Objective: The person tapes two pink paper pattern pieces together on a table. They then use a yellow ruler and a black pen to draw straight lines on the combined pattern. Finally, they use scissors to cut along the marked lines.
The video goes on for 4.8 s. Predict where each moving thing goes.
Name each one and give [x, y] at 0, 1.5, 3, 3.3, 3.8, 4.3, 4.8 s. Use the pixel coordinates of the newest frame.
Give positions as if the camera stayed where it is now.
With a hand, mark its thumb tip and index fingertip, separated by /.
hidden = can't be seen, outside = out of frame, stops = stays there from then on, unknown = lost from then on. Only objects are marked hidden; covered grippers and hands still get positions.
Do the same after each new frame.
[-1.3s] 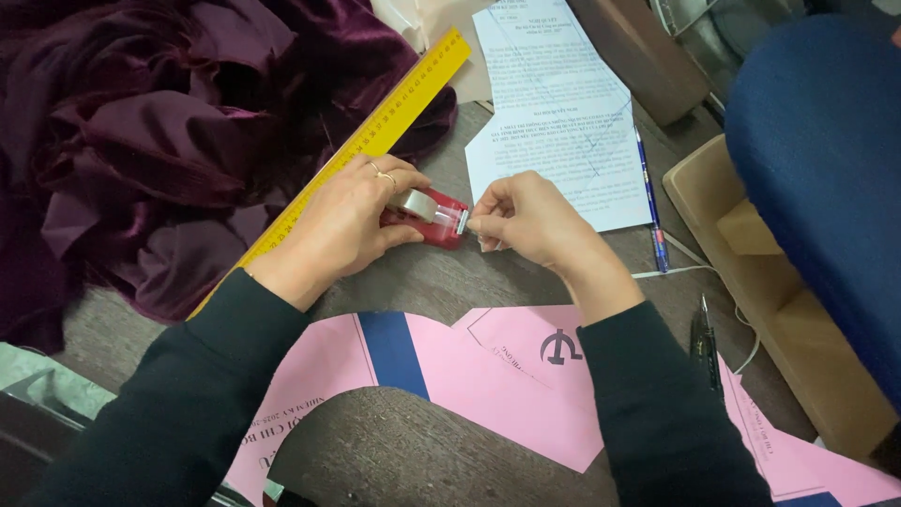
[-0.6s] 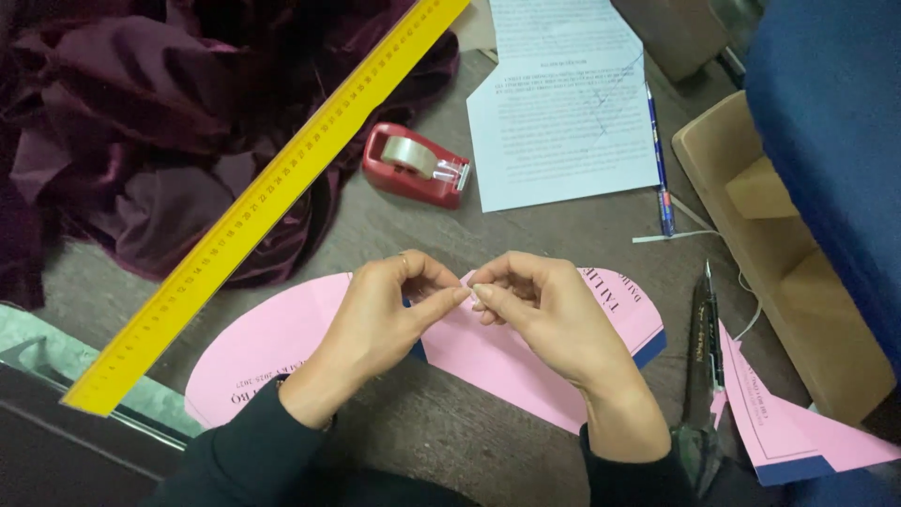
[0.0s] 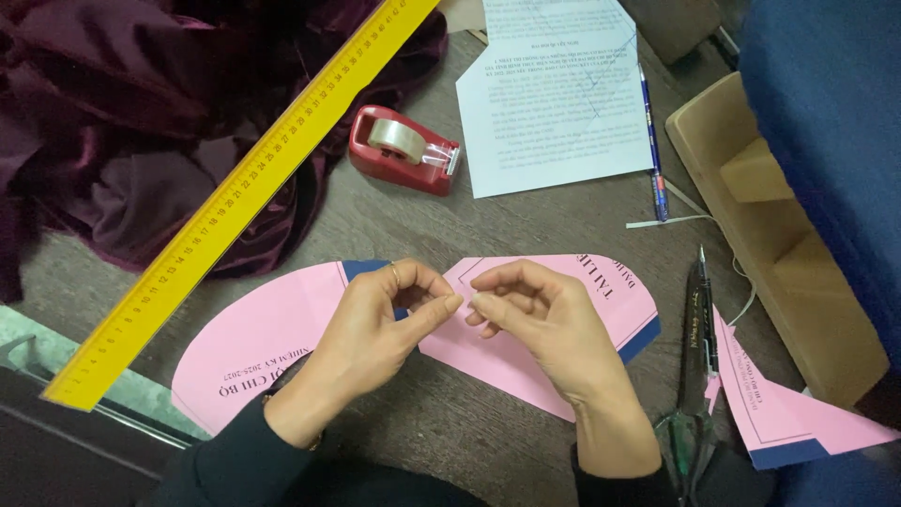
curved pink paper pattern: [420, 317] [420, 317] [420, 317] [420, 317] [420, 317] [439, 323] [531, 351]
strip of clear tape: [466, 301] [455, 281] [456, 276] [461, 278] hidden hidden hidden
left hand: [458, 303]/[454, 302] [431, 320]/[439, 302] [429, 336]/[450, 295] [433, 335]/[460, 285] [439, 333]/[470, 282] [336, 315]/[317, 242] [319, 290]/[314, 285]
right hand: [474, 303]/[474, 282] [458, 280]/[461, 285] [465, 284]/[464, 284] [479, 283]/[503, 280] [595, 318]/[597, 316] [627, 313]/[658, 277] [743, 320]/[757, 321]

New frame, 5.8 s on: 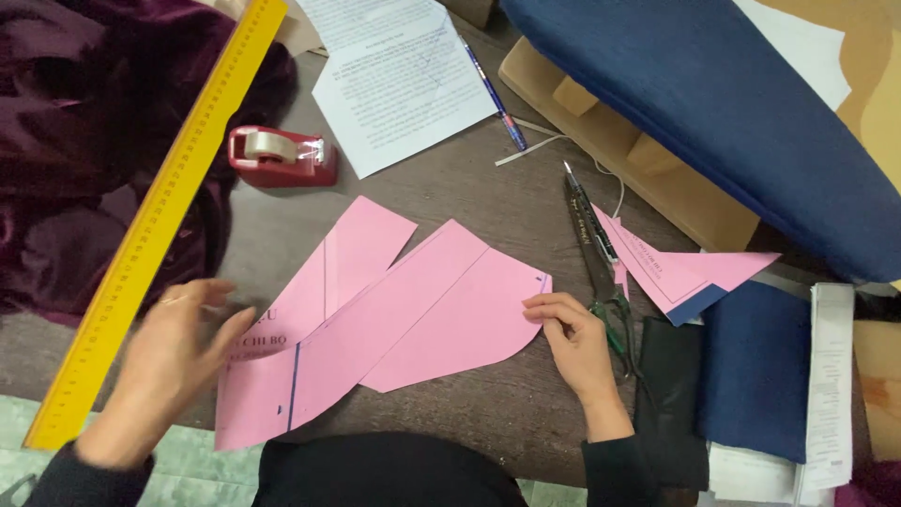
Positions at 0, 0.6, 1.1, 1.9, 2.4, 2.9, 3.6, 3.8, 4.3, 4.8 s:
curved pink paper pattern: [331, 359] [357, 346] [289, 287] [258, 317] [274, 327] stops
yellow ruler: [159, 208] [159, 208] [159, 208] [159, 208] [151, 223] outside [533, 245] [530, 227] [529, 219] [439, 225]
black pen: [591, 215] [591, 215] [591, 215] [585, 193] [556, 193] [662, 270] [583, 332] [576, 305] [572, 320] [528, 304]
red tape dispenser: [282, 158] [282, 158] [282, 158] [282, 158] [282, 158] [282, 158] [285, 164] [298, 168] [351, 95] [356, 94]
left hand: [252, 319]/[232, 293] [248, 392]/[266, 364] [118, 292]/[135, 261] [341, 322]/[353, 286] [193, 173]/[169, 152] outside [286, 176]/[280, 101] [288, 195]/[293, 133] [371, 123]/[352, 75] [276, 196]/[272, 193]
right hand: [544, 316]/[523, 320] [556, 317]/[539, 309] [522, 336]/[502, 327] [592, 216]/[592, 194] [556, 206]/[539, 191] [669, 238]/[666, 215] [539, 312]/[571, 297] [537, 298]/[571, 274] [539, 305]/[568, 284] [497, 303]/[518, 275]

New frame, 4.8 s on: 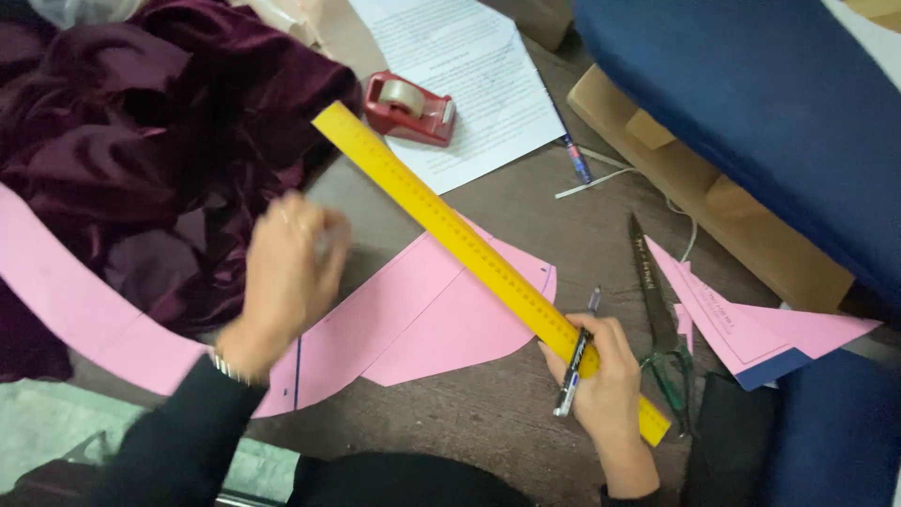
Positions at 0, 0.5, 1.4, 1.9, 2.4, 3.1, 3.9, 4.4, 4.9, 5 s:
curved pink paper pattern: [325, 355] [312, 365] [315, 375] [315, 375] [418, 461] [493, 420] [489, 409] stops
yellow ruler: [490, 268] [432, 277] outside [85, 367] outside [180, 462] [273, 431] [278, 429] stops
black pen: [577, 355] [532, 334] [454, 362] [420, 397] [499, 469] [525, 432] [533, 431] stops
left hand: [328, 230]/[325, 228] [299, 339]/[291, 324] [16, 187]/outside [220, 375]/[230, 325] [373, 484]/[364, 427] [319, 385]/[319, 358] [386, 397]/[393, 379] stops
right hand: [544, 349]/[569, 322] [505, 339]/[520, 306] [443, 332]/[440, 323] [413, 366]/[416, 350] [480, 422]/[495, 405] [479, 415]/[511, 387] [479, 408]/[524, 386] stops

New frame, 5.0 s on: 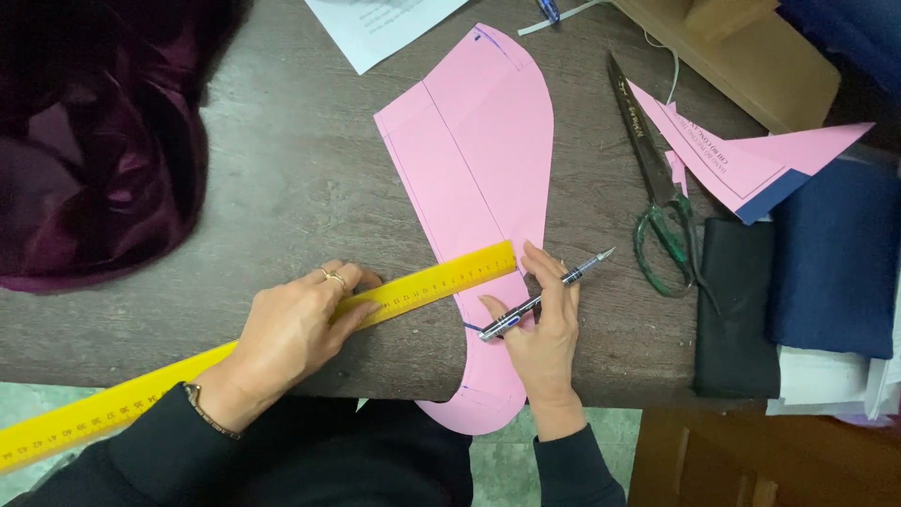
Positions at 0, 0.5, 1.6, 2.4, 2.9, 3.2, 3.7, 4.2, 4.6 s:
yellow ruler: [245, 361] [243, 362] [114, 215] [141, 188] [118, 162] [151, 176] stops
black pen: [545, 294] [545, 294] [560, 278] [518, 98] [528, 98] [527, 98] [526, 97] [524, 101] [523, 106]
left hand: [376, 309]/[369, 290] [372, 308]/[370, 290] [282, 153]/[279, 137] [291, 138]/[268, 142] [275, 122]/[257, 117] [288, 133]/[271, 130] stops
right hand: [479, 298]/[520, 261] [480, 297]/[521, 260] [530, 269]/[536, 240] [472, 83]/[479, 70] [487, 79]/[486, 77] [484, 79]/[484, 78] [483, 80]/[481, 79] [482, 83]/[478, 83] [481, 88]/[478, 87]

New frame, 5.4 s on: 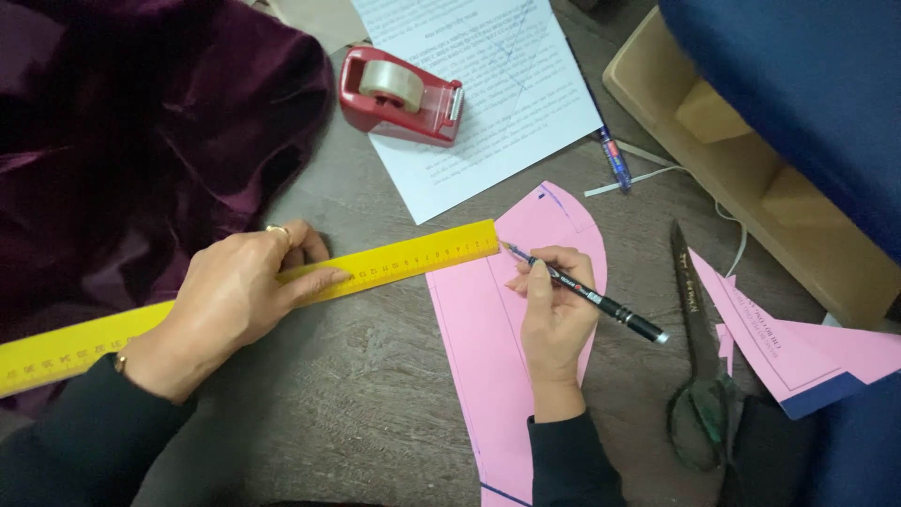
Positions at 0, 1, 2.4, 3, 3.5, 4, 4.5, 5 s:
curved pink paper pattern: [504, 459] [504, 459] [519, 474] [556, 441] [553, 459] stops
yellow ruler: [218, 311] [213, 312] [588, 468] [648, 446] [477, 410] [472, 403] stops
black pen: [583, 292] [600, 290] outside outside [500, 442] [565, 479] [575, 475] [576, 475]
left hand: [338, 281]/[315, 270] [333, 272]/[317, 262] [460, 359]/[468, 312] [383, 411]/[398, 371] [359, 404]/[360, 396] [365, 411]/[367, 366] [362, 407]/[370, 373] [362, 407]/[370, 373]
right hand: [540, 263]/[537, 257] [558, 262]/[551, 257] [567, 504]/[602, 486] [632, 499]/[670, 470] [493, 438]/[491, 405] [534, 448]/[571, 437] [546, 442]/[588, 432] [545, 444]/[587, 433]

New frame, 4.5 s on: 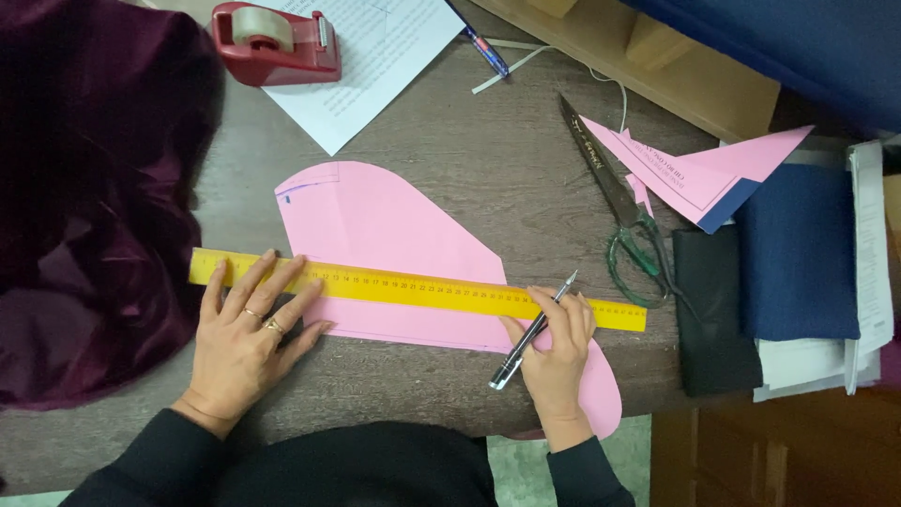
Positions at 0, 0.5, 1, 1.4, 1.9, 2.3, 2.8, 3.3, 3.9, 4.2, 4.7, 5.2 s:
left hand: [326, 322]/[318, 283] [326, 322]/[319, 283] [325, 317]/[316, 280] [317, 307]/[309, 275] [316, 308]/[311, 275] [314, 305]/[313, 282] [315, 306]/[314, 281] [316, 306]/[317, 281] [316, 306]/[313, 273] [316, 305]/[308, 270] [317, 304]/[307, 267] [318, 305]/[312, 264]

